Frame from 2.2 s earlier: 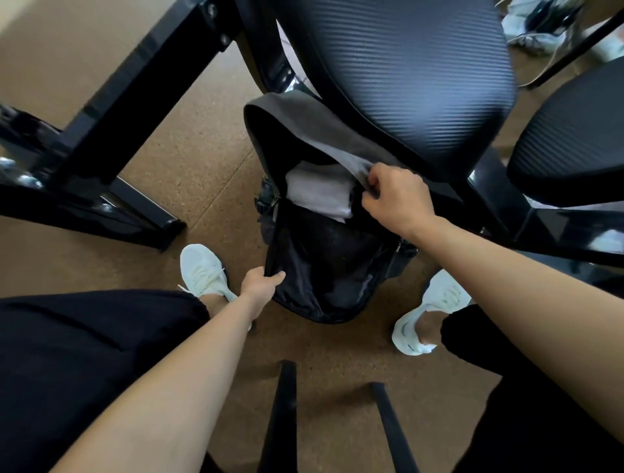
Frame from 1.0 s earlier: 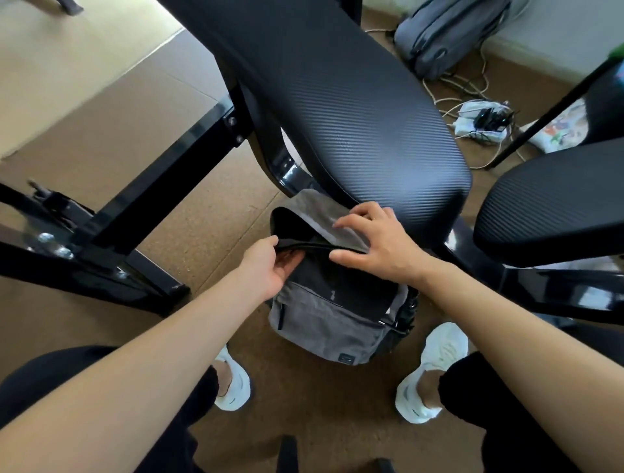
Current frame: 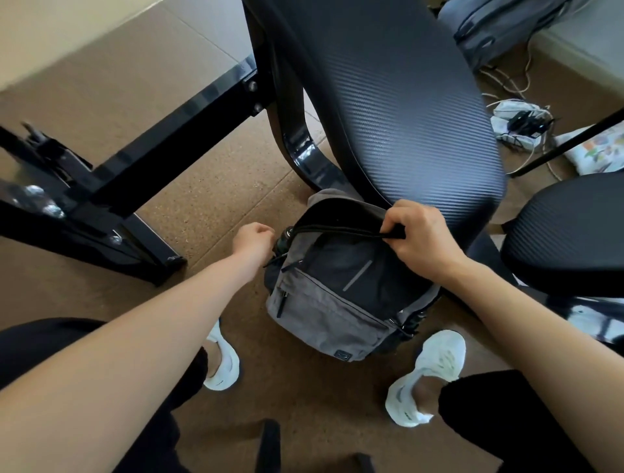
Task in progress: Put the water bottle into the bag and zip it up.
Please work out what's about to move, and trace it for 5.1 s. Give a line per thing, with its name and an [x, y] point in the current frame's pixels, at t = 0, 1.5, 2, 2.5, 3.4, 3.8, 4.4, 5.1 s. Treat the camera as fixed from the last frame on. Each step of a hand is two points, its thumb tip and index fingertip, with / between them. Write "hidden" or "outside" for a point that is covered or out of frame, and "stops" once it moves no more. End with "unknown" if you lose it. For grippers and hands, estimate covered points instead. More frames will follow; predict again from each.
gray and black backpack: [346, 278] [368, 286] [351, 278] [329, 275] [359, 273] [376, 279] [373, 280] [366, 280]
left hand: [267, 237]/[275, 236] [305, 217]/[303, 229] [306, 215]/[305, 219] [267, 186]/[275, 187] [298, 206]/[301, 203] [398, 235]/[402, 213] [395, 211]/[388, 207] [422, 251]/[424, 232]
right hand: [389, 242]/[385, 236] [407, 248]/[400, 243] [318, 236]/[320, 204] [297, 211]/[297, 212] [425, 230]/[420, 226] [425, 231]/[421, 233] [440, 272]/[441, 278] [415, 316]/[410, 309]

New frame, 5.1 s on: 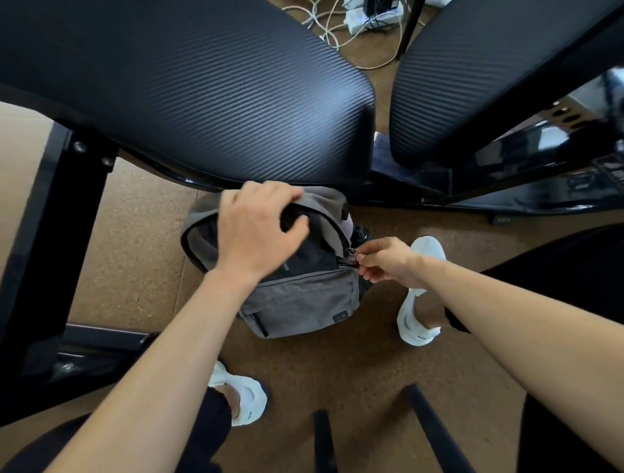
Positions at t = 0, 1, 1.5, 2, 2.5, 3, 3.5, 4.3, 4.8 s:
gray and black backpack: [288, 263] [272, 266] [271, 264] [268, 263] [271, 265] [267, 269] [266, 267] [268, 260] [261, 265]
left hand: [305, 212]/[299, 192] [283, 196]/[277, 183] [265, 206]/[265, 185] [261, 209]/[260, 185] [266, 214]/[261, 181] [243, 220]/[237, 195] [207, 276]/[214, 271] [237, 281]/[241, 284] [212, 259]/[214, 266]
right hand: [360, 260]/[354, 256] [385, 262]/[389, 252] [334, 270]/[337, 269] [332, 278]/[331, 275] [313, 212]/[305, 220] [322, 198]/[318, 190] [214, 239]/[191, 204] [236, 214]/[228, 197] [239, 214]/[231, 202]

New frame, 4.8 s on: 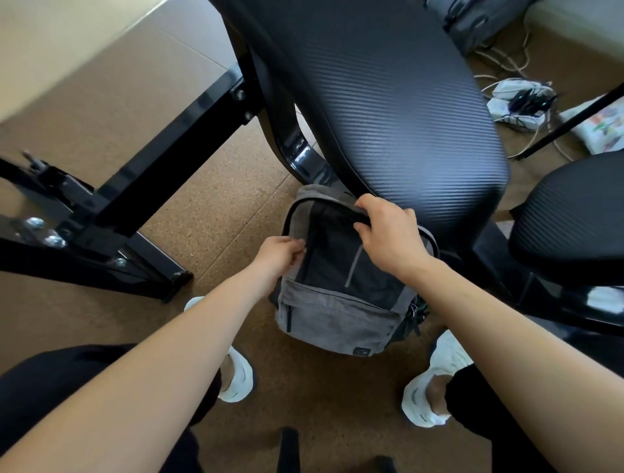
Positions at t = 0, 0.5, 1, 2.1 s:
gray and black backpack: [347, 273] [352, 274] [380, 294] [394, 293]
left hand: [303, 244]/[305, 251] [303, 215]/[316, 224] [312, 239]/[323, 253] [367, 257]/[375, 230]
right hand: [359, 221]/[357, 208] [371, 237]/[377, 224] [415, 241]/[434, 237] [413, 254]/[412, 235]

